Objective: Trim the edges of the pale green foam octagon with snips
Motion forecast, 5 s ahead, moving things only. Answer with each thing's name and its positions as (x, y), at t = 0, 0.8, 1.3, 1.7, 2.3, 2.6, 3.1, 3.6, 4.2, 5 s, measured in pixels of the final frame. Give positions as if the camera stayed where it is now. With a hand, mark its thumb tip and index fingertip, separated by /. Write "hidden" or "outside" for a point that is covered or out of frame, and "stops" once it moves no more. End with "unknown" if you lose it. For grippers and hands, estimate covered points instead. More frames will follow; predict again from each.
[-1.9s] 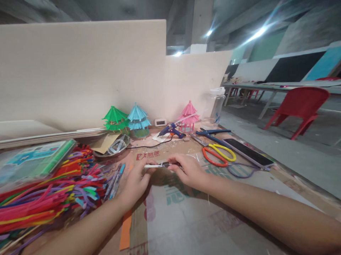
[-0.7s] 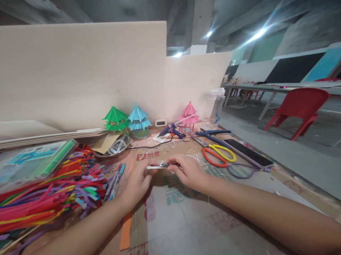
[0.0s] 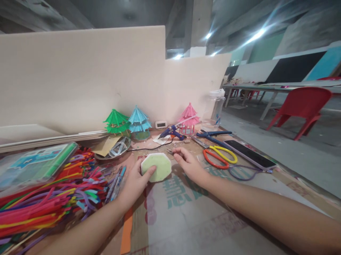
small metal snips: (173, 152) (171, 158) (171, 159) (171, 159) (171, 159) (170, 162) (170, 162) (169, 164) (171, 155) (170, 159)
left hand: (155, 165)/(154, 161) (154, 168)/(154, 161) (154, 168)/(155, 162) (154, 167)/(154, 162) (155, 168)/(155, 164) (156, 170)/(156, 169) (156, 170)/(156, 170) (157, 172)/(158, 171) (157, 170)/(157, 169) (149, 165)/(150, 162)
right hand: (174, 155)/(172, 154) (173, 161)/(168, 158) (173, 161)/(169, 159) (174, 160)/(170, 157) (173, 161)/(170, 158) (172, 163)/(168, 159) (172, 162)/(167, 162) (170, 165)/(167, 163) (174, 158)/(170, 155) (172, 161)/(168, 159)

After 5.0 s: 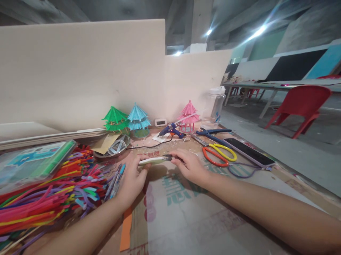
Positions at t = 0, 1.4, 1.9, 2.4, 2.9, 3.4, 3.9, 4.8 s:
pale green foam octagon: (153, 161) (153, 162) (156, 166) stops
left hand: (148, 163)/(149, 160) (148, 163)/(149, 160) (152, 167)/(153, 166) (153, 167)/(154, 166) (152, 166)/(154, 165) (153, 166)/(154, 165) (155, 168)/(156, 167) (153, 167)/(156, 167)

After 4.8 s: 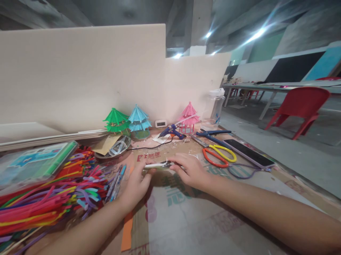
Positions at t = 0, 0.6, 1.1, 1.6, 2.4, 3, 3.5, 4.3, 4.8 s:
small metal snips: (168, 164) (168, 164) (170, 157) (167, 164) (168, 161) (169, 160) (173, 153) (173, 157) (170, 159)
left hand: (153, 168)/(157, 167) (155, 170)/(157, 169) (154, 167)/(155, 164) (153, 169)/(156, 168) (153, 167)/(155, 166) (156, 170)/(158, 168) (156, 163)/(152, 161) (158, 165)/(158, 162) (150, 166)/(154, 164)
right hand: (170, 165)/(165, 163) (169, 166)/(164, 164) (173, 158)/(168, 157) (169, 166)/(164, 164) (170, 163)/(166, 161) (171, 161)/(166, 159) (170, 158)/(168, 155) (169, 160)/(168, 162) (171, 161)/(167, 158)

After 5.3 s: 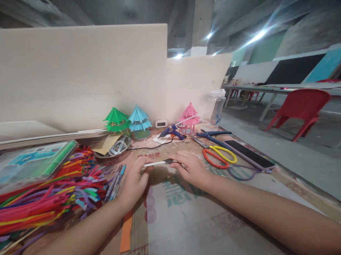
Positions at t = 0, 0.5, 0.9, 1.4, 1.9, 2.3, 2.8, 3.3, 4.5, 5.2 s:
small metal snips: (170, 161) (170, 161) (170, 163) (170, 162) (170, 163) (170, 162) (171, 159) (168, 165) (173, 155) (167, 167)
right hand: (170, 164)/(167, 160) (170, 163)/(168, 160) (170, 166)/(167, 162) (170, 165)/(167, 160) (170, 165)/(166, 162) (171, 164)/(167, 161) (171, 162)/(167, 157) (168, 169)/(164, 164) (173, 157)/(169, 154) (167, 172)/(163, 166)

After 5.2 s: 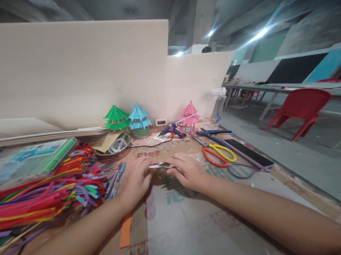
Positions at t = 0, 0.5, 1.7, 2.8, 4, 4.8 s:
pale green foam octagon: (158, 166) (159, 168) (149, 157) (153, 160) stops
small metal snips: (167, 165) (167, 165) (162, 167) (181, 141) (205, 156) (190, 143)
left hand: (150, 170)/(158, 166) (152, 170)/(160, 168) (145, 155)/(145, 153) (147, 157)/(147, 157) (148, 157)/(148, 156) (149, 158)/(148, 159)
right hand: (167, 170)/(163, 164) (168, 168)/(163, 164) (163, 173)/(164, 180) (181, 139)/(181, 147) (203, 157)/(207, 173) (188, 146)/(195, 154)

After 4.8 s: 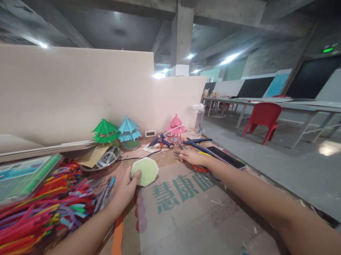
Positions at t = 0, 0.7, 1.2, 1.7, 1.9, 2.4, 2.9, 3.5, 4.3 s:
small metal snips: (178, 153) (166, 154) (167, 169) (162, 162) (161, 160) (162, 166) (156, 164) (156, 171) (155, 172)
left hand: (140, 170)/(140, 172) (136, 168)/(137, 167) (138, 169)/(138, 167) (143, 175)/(143, 173) (142, 176)/(143, 174) (142, 175)/(142, 171) (138, 173)/(141, 169) (140, 177)/(147, 171) (139, 180)/(148, 173)
right hand: (177, 157)/(183, 163) (165, 157)/(170, 164) (168, 167)/(173, 176) unknown

